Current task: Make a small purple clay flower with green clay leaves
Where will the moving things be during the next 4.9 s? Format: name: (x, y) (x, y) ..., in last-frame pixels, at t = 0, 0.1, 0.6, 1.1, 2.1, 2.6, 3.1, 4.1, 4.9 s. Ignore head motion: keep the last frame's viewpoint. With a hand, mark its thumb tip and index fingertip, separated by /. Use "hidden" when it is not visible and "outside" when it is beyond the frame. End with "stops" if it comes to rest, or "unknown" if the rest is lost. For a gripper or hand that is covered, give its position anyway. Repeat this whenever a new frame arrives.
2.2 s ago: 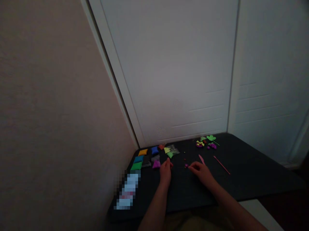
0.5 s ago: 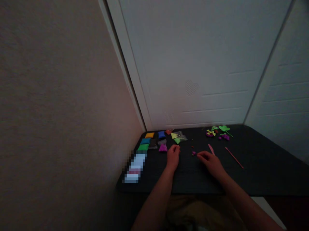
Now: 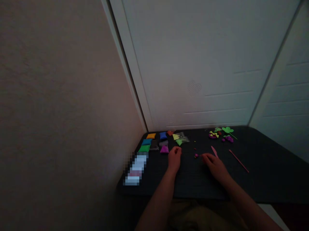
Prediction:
left hand: (182, 149)/(180, 146) (182, 149)/(180, 147) (180, 148)/(181, 151) (181, 148)/(182, 151) (181, 148)/(182, 151) (182, 149)/(182, 151) (194, 166)/(198, 170) (190, 166)/(191, 164) (186, 164)/(185, 160)
right hand: (204, 156)/(201, 160) (203, 156)/(204, 163) (202, 155)/(199, 158) (201, 156)/(200, 159) (204, 154)/(202, 160) (202, 157)/(198, 156) (195, 167)/(197, 175) unknown

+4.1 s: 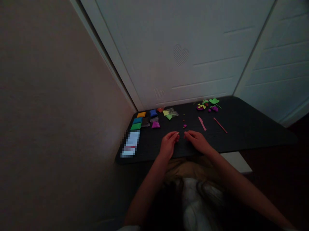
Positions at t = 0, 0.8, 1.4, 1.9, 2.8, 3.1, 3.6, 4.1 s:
left hand: (178, 134)/(178, 133) (174, 134)/(173, 131) (175, 134)/(173, 133) (172, 132)/(172, 134) (174, 133)/(174, 133) (171, 131)/(172, 135) (170, 131)/(173, 133) (168, 130)/(171, 136)

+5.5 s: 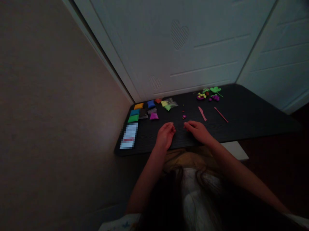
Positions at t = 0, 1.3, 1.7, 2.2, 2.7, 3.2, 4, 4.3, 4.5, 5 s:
small green clay piece: hidden hidden (174, 124) (178, 126) (183, 128) (188, 130) stops
left hand: (173, 125)/(172, 124) (171, 123)/(172, 126) (174, 124)/(177, 125) (181, 126)/(183, 132) (173, 124)/(178, 127) stops
right hand: (186, 124)/(185, 130) (186, 124)/(185, 129) (185, 126)/(183, 124) (183, 129)/(180, 128) (189, 129)/(188, 129) (194, 131)/(187, 127) (195, 132)/(189, 129) (194, 132)/(188, 129) (193, 133)/(188, 130) (194, 132)/(188, 127)

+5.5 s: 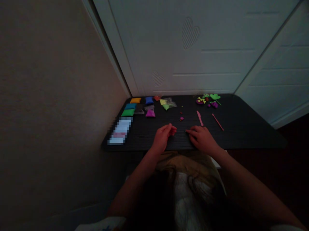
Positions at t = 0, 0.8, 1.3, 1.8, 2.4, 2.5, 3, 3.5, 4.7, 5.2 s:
small green clay piece: (185, 133) (185, 133) hidden hidden (186, 133) (186, 133) (186, 129) (195, 131) (196, 149) (197, 146)
left hand: (171, 125)/(176, 129) (172, 125)/(176, 129) (172, 125)/(176, 129) (172, 125)/(176, 129) (171, 125)/(176, 129) (171, 125)/(176, 129) (173, 126)/(176, 128) (189, 134)/(189, 131) (197, 154)/(200, 155) (196, 149)/(198, 150)
right hand: (191, 136)/(185, 131) (192, 136)/(186, 132) (191, 137)/(185, 132) (191, 137)/(186, 133) (191, 137)/(187, 134) (191, 136)/(187, 133) (192, 134)/(187, 131) (202, 140)/(197, 133) (202, 154)/(194, 150) (200, 151)/(196, 145)

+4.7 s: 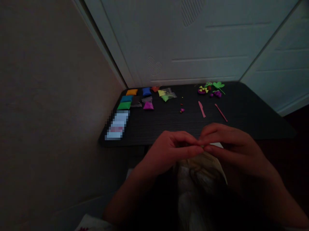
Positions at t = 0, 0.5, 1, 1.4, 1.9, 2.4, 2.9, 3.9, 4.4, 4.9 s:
small green clay piece: (200, 145) (201, 142) (200, 140) (199, 140) (199, 140) (200, 141) (199, 139) stops
left hand: (202, 151)/(205, 151) (201, 145)/(202, 146) (198, 144)/(200, 145) (198, 142)/(200, 142) (198, 140)/(199, 143) (198, 141)/(199, 145) (198, 141)/(198, 141) (199, 140)/(199, 143) (196, 141)/(196, 138) (197, 144)/(200, 137)
right hand: (207, 149)/(199, 146) (205, 146)/(201, 140) (204, 145)/(199, 140) (204, 145)/(201, 141) (203, 146)/(200, 141) (202, 147)/(199, 139) (203, 146)/(200, 140) (202, 146)/(201, 141) (202, 145)/(201, 140) (202, 143)/(201, 140)

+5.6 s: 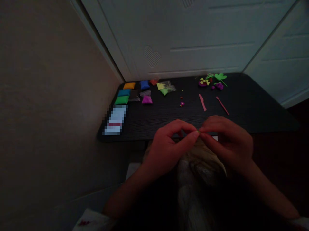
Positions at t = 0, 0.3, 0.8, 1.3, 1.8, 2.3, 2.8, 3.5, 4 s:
small green clay piece: (199, 132) (199, 132) (196, 130) (195, 129) stops
left hand: (197, 135)/(198, 135) (196, 135)/(197, 136) (195, 134)/(196, 133) (194, 132)/(195, 130) (194, 130)/(194, 129) (192, 130)/(194, 129) (191, 129)/(193, 128) stops

